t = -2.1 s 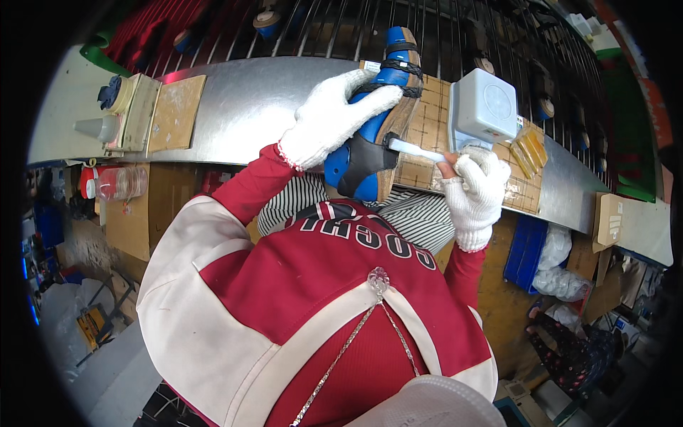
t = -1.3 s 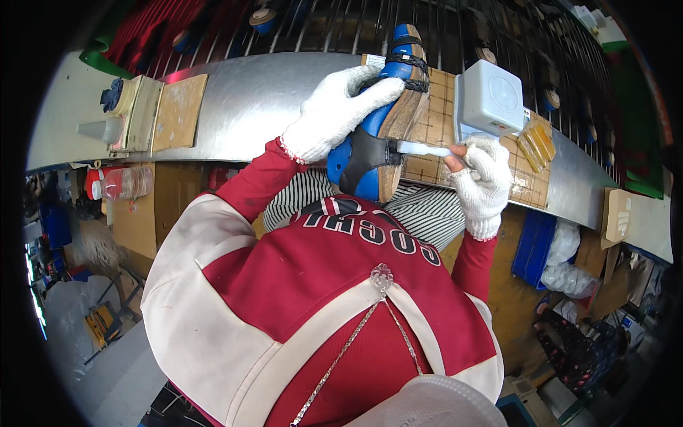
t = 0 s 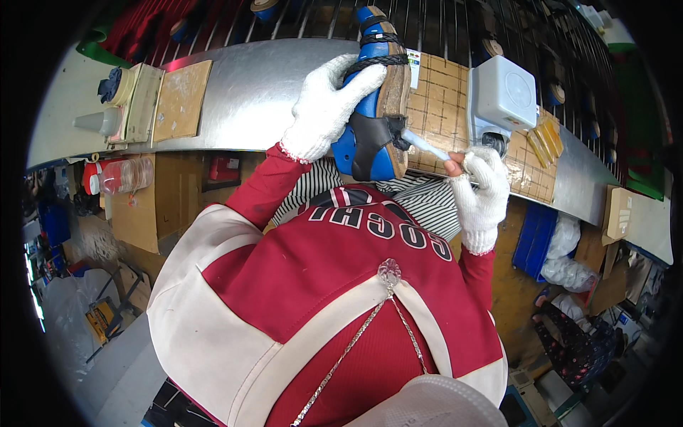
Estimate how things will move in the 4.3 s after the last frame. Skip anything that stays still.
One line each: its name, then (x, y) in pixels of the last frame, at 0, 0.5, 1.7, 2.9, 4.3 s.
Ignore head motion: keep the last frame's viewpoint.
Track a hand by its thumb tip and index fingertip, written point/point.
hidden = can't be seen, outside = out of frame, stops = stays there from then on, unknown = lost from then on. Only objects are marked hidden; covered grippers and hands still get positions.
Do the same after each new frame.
white-handled glue brush: (426, 146) (437, 146) (425, 143) (458, 104) hidden
black-strapped sandal on blue last: (378, 98) (393, 101) (394, 174) (356, 29) outside
black-strapped sandal on blue last: (491, 46) (491, 46) (491, 46) (491, 46) (477, 33)
left hand: (380, 72)/(369, 61) (385, 53)/(390, 63) (402, 123)/(441, 158) (341, 32)/(371, 34) (425, 37)/(456, 58)
right hand: (446, 164)/(455, 158) (448, 161)/(455, 149) (445, 145)/(444, 128) (466, 124)/(471, 122) (470, 24)/(490, 10)

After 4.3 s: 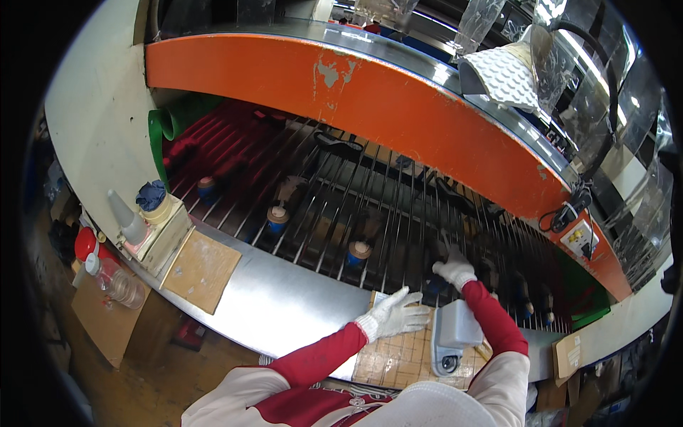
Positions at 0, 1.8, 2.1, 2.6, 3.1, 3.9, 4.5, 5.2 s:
white-handled glue brush: hidden (450, 375) (452, 363) (436, 348) (446, 333) (447, 335) (459, 335) (438, 341)
black-strapped sandal on blue last: (440, 273) (366, 348) (411, 364) (415, 363) (409, 360) (414, 360) (427, 360) (414, 353)
left hand: (406, 286)/(423, 297) (374, 366)/(379, 344) (403, 352)/(408, 337) (403, 361)/(413, 348) (397, 358)/(409, 349) (403, 349)/(416, 341) (416, 348)/(429, 336) (399, 340)/(418, 336)
right hand: (436, 266)/(451, 249) (459, 382)/(454, 387) (460, 377)/(466, 375) (439, 364)/(442, 359) (453, 348)/(463, 342) (458, 347)/(466, 342) (470, 346)/(478, 341) (448, 359)/(457, 356)

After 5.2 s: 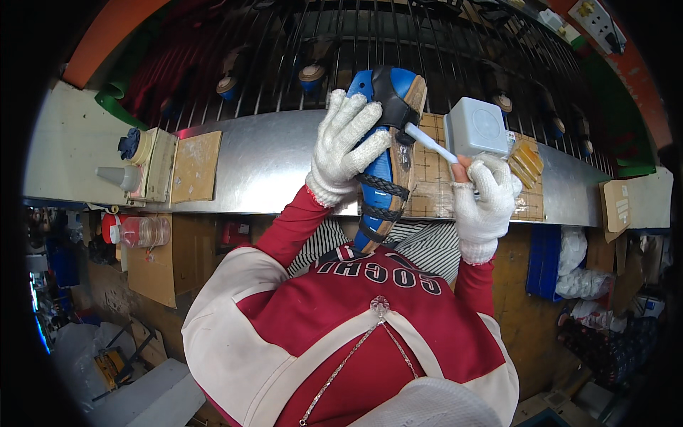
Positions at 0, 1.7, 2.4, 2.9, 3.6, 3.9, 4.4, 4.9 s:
white-handled glue brush: (431, 144) (420, 167) (420, 185) (422, 158) (424, 167) (434, 153) (444, 139) (454, 136)
black-strapped sandal on blue last: (388, 158) (372, 126) (370, 128) (375, 122) (377, 118) (381, 117) (406, 120) (426, 146)
left hand: (383, 151)/(389, 135) (373, 123)/(366, 101) (374, 118)/(360, 90) (374, 114)/(363, 87) (368, 113)/(360, 82) (369, 113)/(364, 82) (399, 139)/(383, 95) (417, 208)/(425, 168)
right hand: (452, 169)/(461, 163) (433, 190)/(437, 186) (431, 202)/(432, 199) (432, 181)/(438, 177) (433, 190)/(437, 185) (441, 176)/(447, 172) (449, 158)/(455, 151) (461, 151)/(465, 142)

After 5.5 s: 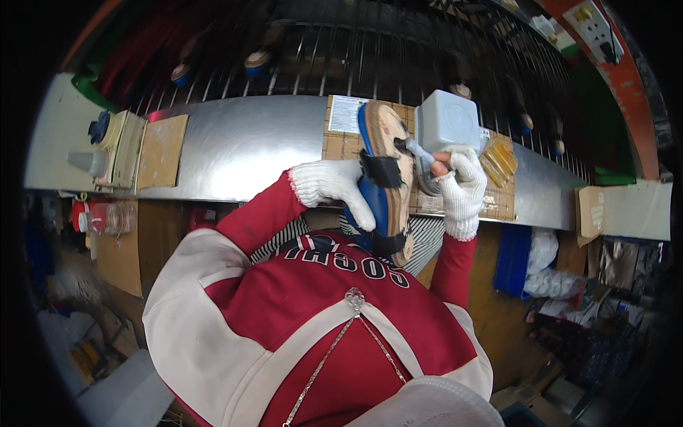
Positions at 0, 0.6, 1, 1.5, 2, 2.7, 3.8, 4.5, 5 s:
white-handled glue brush: (420, 153) (451, 184) (443, 183) (413, 147) (408, 143) (409, 151) (403, 173) (412, 177) (420, 160)
black-strapped sandal on blue last: (386, 184) (337, 146) (360, 161) (376, 166) (369, 165) (371, 166) (371, 141) (382, 144) (381, 151)
left hand: (367, 229)/(391, 192) (316, 123)/(343, 121) (330, 125)/(357, 136) (368, 161)/(375, 146) (355, 147)/(373, 150) (355, 134)/(375, 141) (358, 107)/(370, 112) (368, 111)/(381, 114) (361, 114)/(378, 121)
right hand: (432, 167)/(436, 160) (464, 204)/(469, 203) (457, 199)/(461, 199) (426, 170)/(435, 163) (422, 159)/(431, 151) (422, 173)/(429, 167) (416, 188)/(426, 180) (427, 193)/(438, 183) (430, 181)/(434, 174)

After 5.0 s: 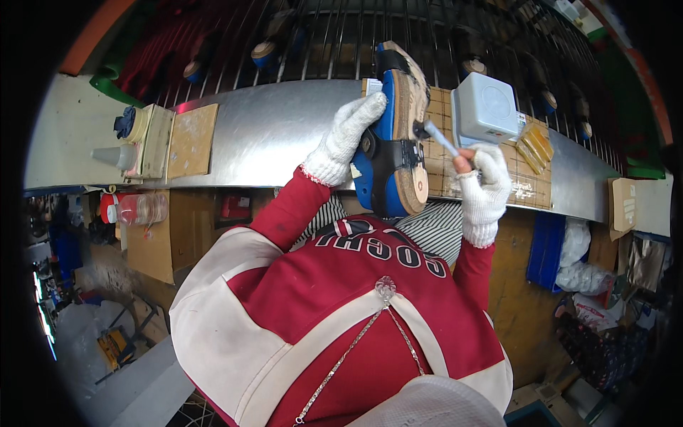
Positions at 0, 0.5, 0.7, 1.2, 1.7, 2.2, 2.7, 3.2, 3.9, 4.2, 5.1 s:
white-handled glue brush: (442, 140) (426, 167) (425, 155) (436, 150) (423, 145) (456, 102) (450, 126) (491, 92) hidden hidden (505, 182)
black-strapped sandal on blue last: (397, 130) (367, 123) (368, 123) (387, 124) (390, 150) (381, 146) (359, 68) (360, 36) (359, 43) stops
black-strapped sandal on blue last: (472, 61) (472, 61) (472, 61) (472, 61) (472, 61) (472, 61) (472, 61) (472, 61) (458, 59) (467, 42) (321, 132)
left hand: (375, 94)/(397, 100) (356, 97)/(364, 95) (357, 95)/(364, 95) (369, 82)/(394, 94) (391, 136)/(418, 141) (385, 119)/(403, 110) (338, 64)/(374, 78) (339, 47)/(356, 51) (397, 70)/(425, 82) (395, 65)/(424, 77) (323, 156)/(336, 113)
right hand: (453, 162)/(458, 155) (443, 184)/(450, 176) (442, 173)/(449, 164) (445, 163)/(451, 150) (440, 155)/(443, 142) (471, 125)/(479, 125) (461, 146)/(465, 141) (496, 112)/(492, 116) (442, 71)/(461, 56) (451, 39)/(461, 47) (514, 204)/(517, 206)

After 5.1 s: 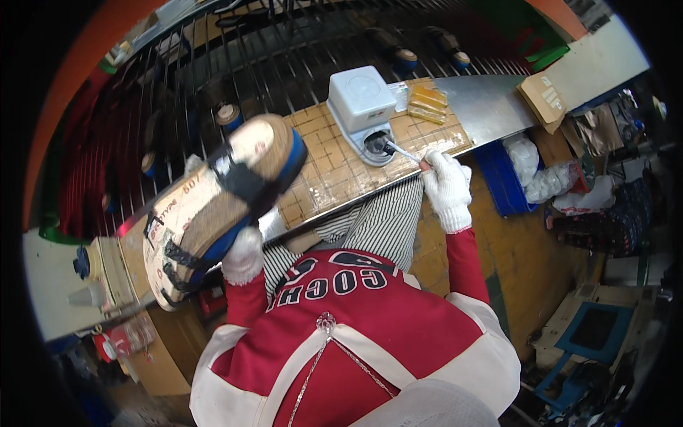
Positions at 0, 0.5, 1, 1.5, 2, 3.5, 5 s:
white-handled glue brush: (401, 152) (391, 146) (391, 153) (334, 147) (324, 127) (324, 159) (338, 156)
black-strapped sandal on blue last: (222, 205) (238, 220) (304, 191) (310, 177) (298, 179) (283, 165) (292, 162)
left hand: (226, 225)/(225, 183) (234, 199)/(218, 167) (293, 173)/(272, 161) (301, 171)/(294, 163) (294, 170)/(292, 167) (281, 155)/(267, 150) (283, 154)/(267, 129)
right hand: (421, 164)/(425, 164) (408, 154)/(413, 152) (406, 160)/(409, 162) (354, 159)/(356, 149) (347, 132)/(349, 120) (343, 169)/(346, 164) (355, 171)/(357, 169)

